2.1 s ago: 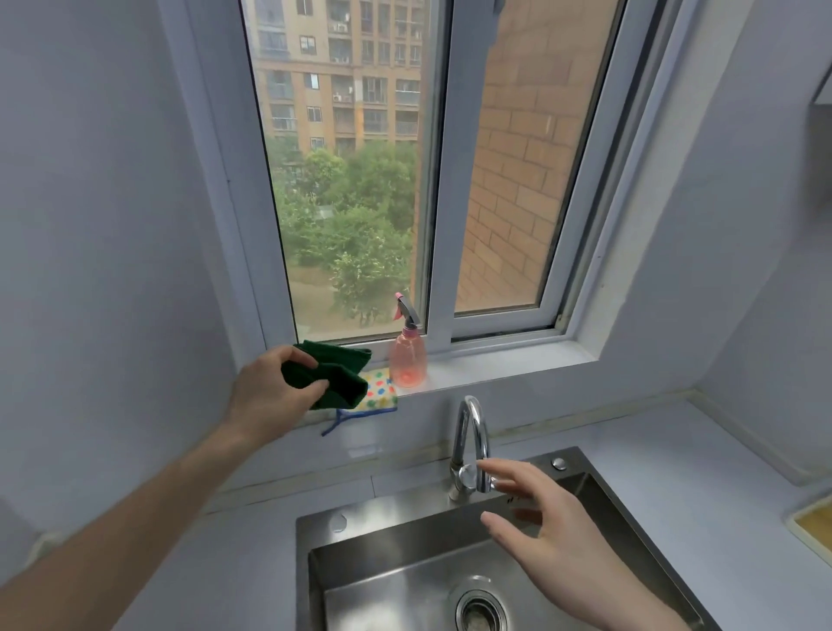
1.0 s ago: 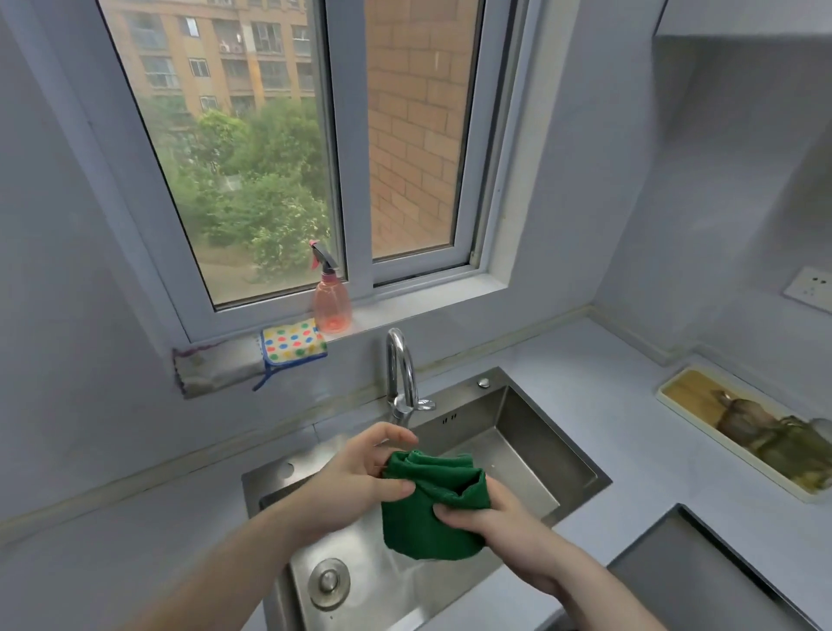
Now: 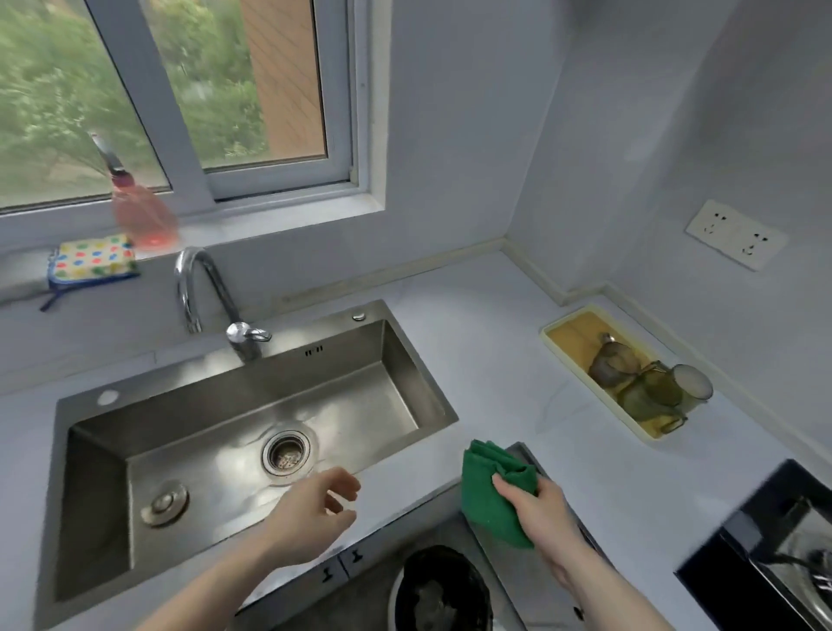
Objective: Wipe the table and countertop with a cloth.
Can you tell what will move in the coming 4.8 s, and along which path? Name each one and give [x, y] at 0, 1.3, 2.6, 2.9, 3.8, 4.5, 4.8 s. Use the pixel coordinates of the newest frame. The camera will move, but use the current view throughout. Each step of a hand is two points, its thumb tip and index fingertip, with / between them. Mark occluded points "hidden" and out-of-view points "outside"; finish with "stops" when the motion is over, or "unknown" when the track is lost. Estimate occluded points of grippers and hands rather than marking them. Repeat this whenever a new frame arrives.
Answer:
green cloth: [497, 492] [496, 629] outside outside outside hidden hidden
white trash bin with black liner: [439, 595] [442, 614] outside outside outside outside outside
left hand: [350, 515]/[359, 497] outside outside outside unknown
right hand: [492, 476]/[495, 469] outside/[489, 622] outside outside outside unknown

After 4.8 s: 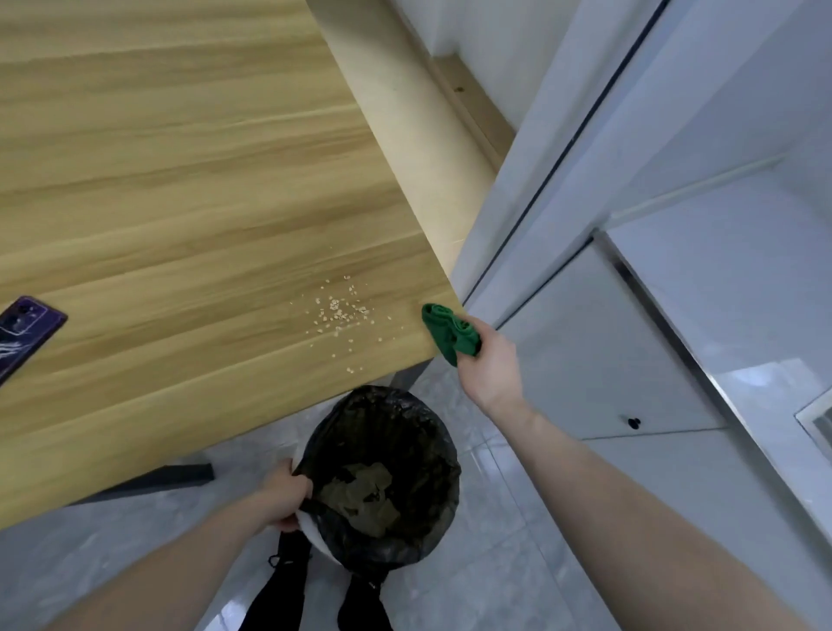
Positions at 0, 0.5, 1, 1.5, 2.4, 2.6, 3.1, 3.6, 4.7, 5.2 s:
green cloth: [450, 333] [400, 312] [359, 345] [349, 428] [355, 315] [339, 331] [319, 366] [356, 375] [338, 447] [393, 286]
white trash bin with black liner: [378, 479] [366, 462] [357, 468] [344, 468] [338, 465] [339, 466] [336, 471] [339, 468] [358, 479] [357, 478]
left hand: [297, 495]/[301, 479] [297, 467]/[289, 438] [285, 470]/[286, 445] [271, 459]/[279, 438] [263, 461]/[266, 447] [263, 461]/[266, 447] [265, 461]/[272, 459] [260, 465]/[269, 468] [288, 476]/[282, 446] [278, 484]/[274, 452]
right hand: [471, 355]/[452, 318] [407, 331]/[396, 299] [387, 367]/[342, 340] [389, 441]/[336, 410] [339, 327]/[347, 290] [331, 345]/[328, 309] [317, 391]/[302, 366] [367, 385]/[345, 363] [347, 458]/[321, 442] [391, 291]/[383, 271]

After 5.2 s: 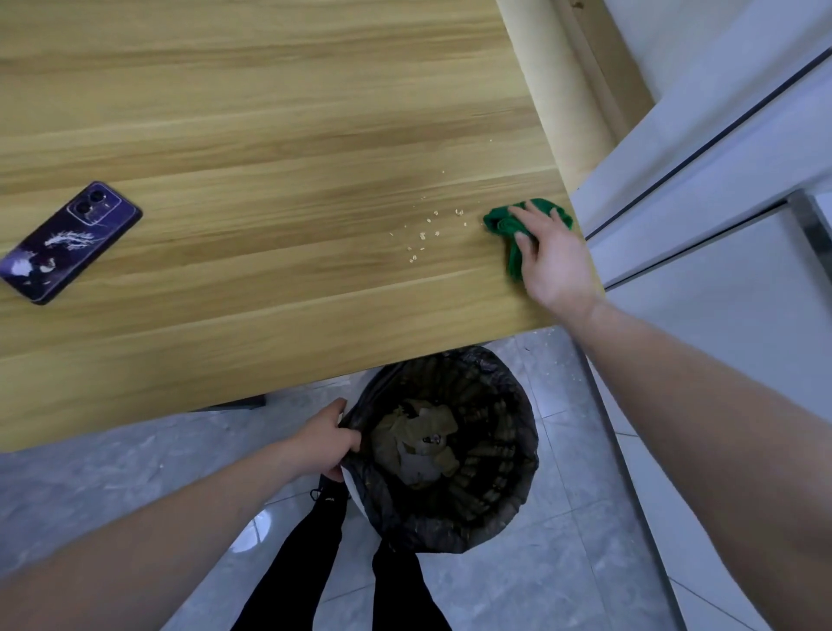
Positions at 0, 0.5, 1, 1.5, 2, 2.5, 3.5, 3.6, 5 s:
green cloth: [524, 230] [443, 341] [492, 212] [473, 198] [429, 311] [444, 355] [469, 143] [452, 154] [499, 232]
white trash bin with black liner: [441, 450] [424, 449] [421, 446] [423, 441] [415, 441] [417, 443] [417, 433] [419, 432] [411, 430]
left hand: [355, 442]/[350, 403] [346, 432]/[333, 393] [335, 436]/[322, 395] [336, 433]/[326, 395] [329, 433]/[334, 402] [336, 431]/[337, 401] [332, 425]/[339, 400] [332, 424]/[338, 399] [326, 430]/[324, 397]
right hand: [522, 236]/[513, 209] [450, 377]/[416, 350] [512, 225]/[489, 193] [466, 223]/[458, 189] [437, 340]/[408, 311] [480, 374]/[445, 343] [469, 163]/[454, 142] [455, 179]/[437, 157] [492, 257]/[485, 233]

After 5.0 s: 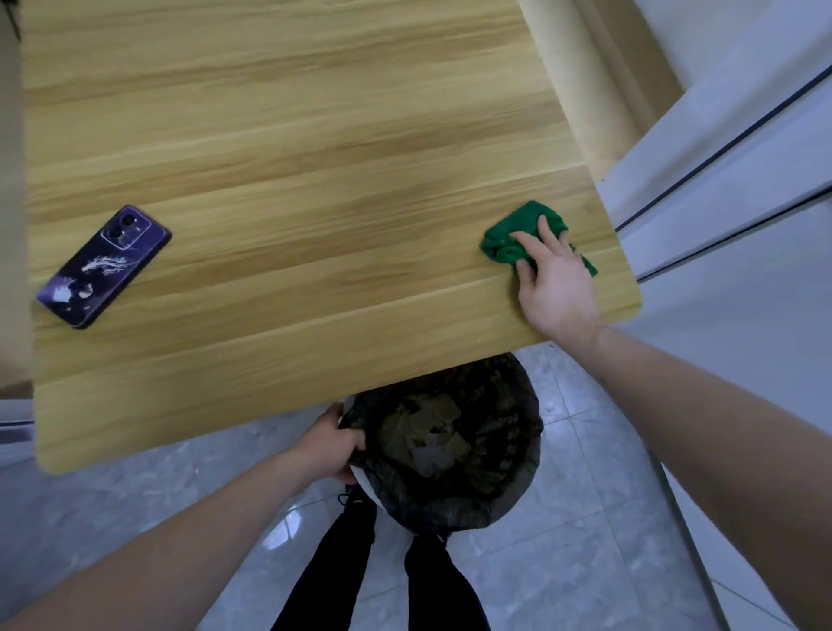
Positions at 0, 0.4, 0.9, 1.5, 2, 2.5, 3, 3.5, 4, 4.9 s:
green cloth: [529, 235] [470, 330] [577, 275] [472, 320] [403, 242] [384, 272] [380, 356] [526, 223] [463, 157] [379, 392]
white trash bin with black liner: [443, 440] [447, 449] [455, 444] [440, 452] [427, 453] [425, 454] [416, 457] [427, 450] [431, 453] [427, 464]
left hand: [359, 443]/[355, 408] [369, 444]/[365, 417] [373, 444]/[359, 406] [363, 449]/[344, 409] [342, 453]/[327, 415] [340, 455]/[324, 418] [337, 454]/[336, 428] [343, 454]/[344, 423] [348, 452]/[345, 426] [342, 453]/[340, 429]
right hand: [522, 262]/[513, 237] [475, 359]/[455, 337] [597, 290]/[583, 258] [471, 350]/[464, 306] [414, 273]/[391, 233] [362, 289]/[371, 240] [365, 388]/[344, 343] [521, 228]/[530, 193] [442, 161]/[459, 127] [365, 417]/[337, 386]

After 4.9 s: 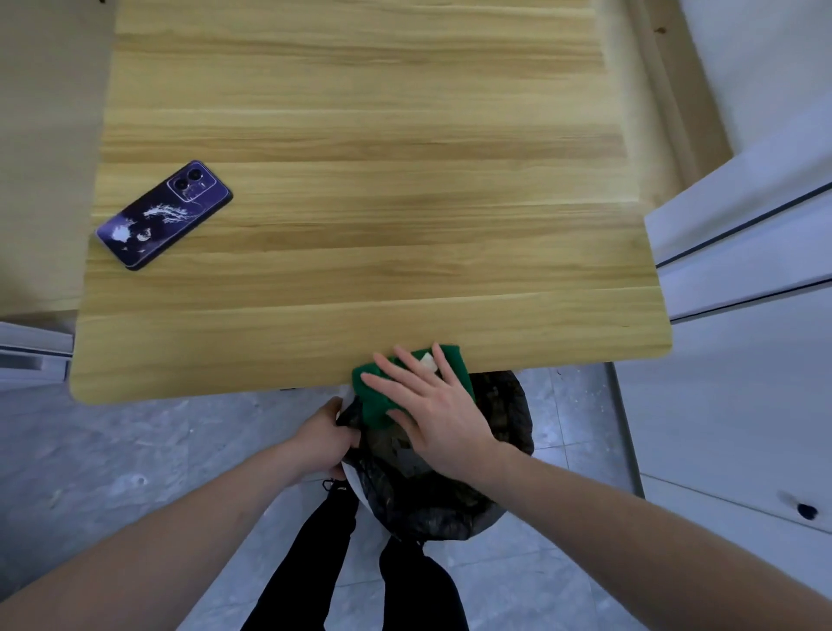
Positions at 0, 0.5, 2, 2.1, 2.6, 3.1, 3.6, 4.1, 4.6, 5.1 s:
green cloth: [407, 383] [543, 456] outside outside outside outside outside outside outside outside
white trash bin with black liner: [435, 462] [475, 498] outside outside outside outside outside outside outside outside
left hand: [355, 436]/[356, 413] [392, 490]/[398, 462] outside outside [827, 418]/[812, 406] [817, 448]/[799, 423] [819, 445]/[797, 423] outside/[805, 417] [822, 422]/[800, 404] [790, 390]/[777, 380]
right hand: [390, 404]/[368, 369] [552, 471]/[549, 423] outside outside outside outside outside outside outside outside

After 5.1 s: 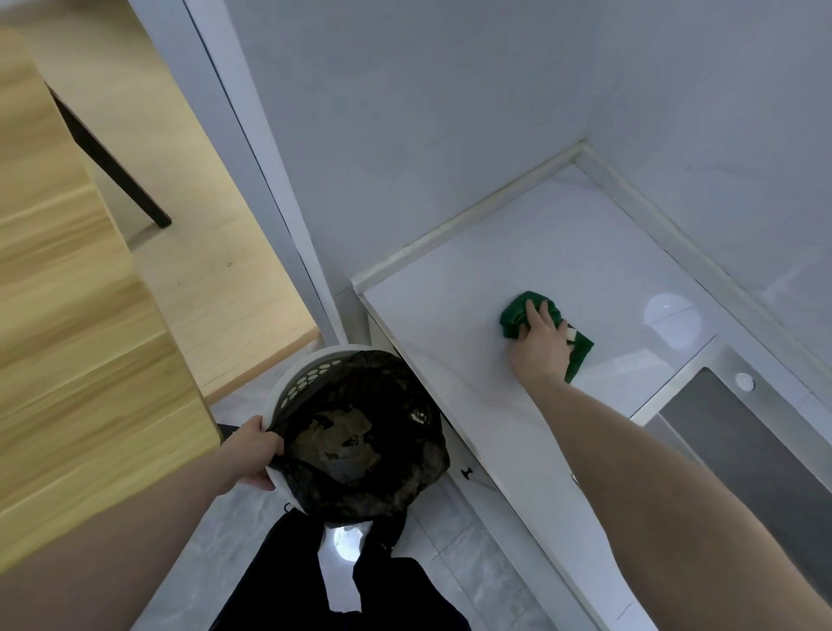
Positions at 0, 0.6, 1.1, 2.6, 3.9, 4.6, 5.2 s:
green cloth: [541, 328] [397, 401] [503, 317] [531, 348] [453, 382] [646, 225] [643, 275]
white trash bin with black liner: [356, 436] [355, 450] [356, 443] [344, 432] [366, 454] [345, 444] [348, 440]
left hand: [273, 450]/[274, 441] [275, 469]/[282, 455] [269, 463]/[275, 449] [255, 444]/[266, 428] [280, 495]/[286, 470] [260, 467]/[269, 448] [262, 452]/[268, 442]
right hand: [525, 333]/[529, 304] [396, 403]/[376, 382] [520, 335]/[509, 301] [536, 371]/[542, 321] [470, 378]/[451, 340] [655, 250]/[655, 208] [617, 289]/[625, 256]

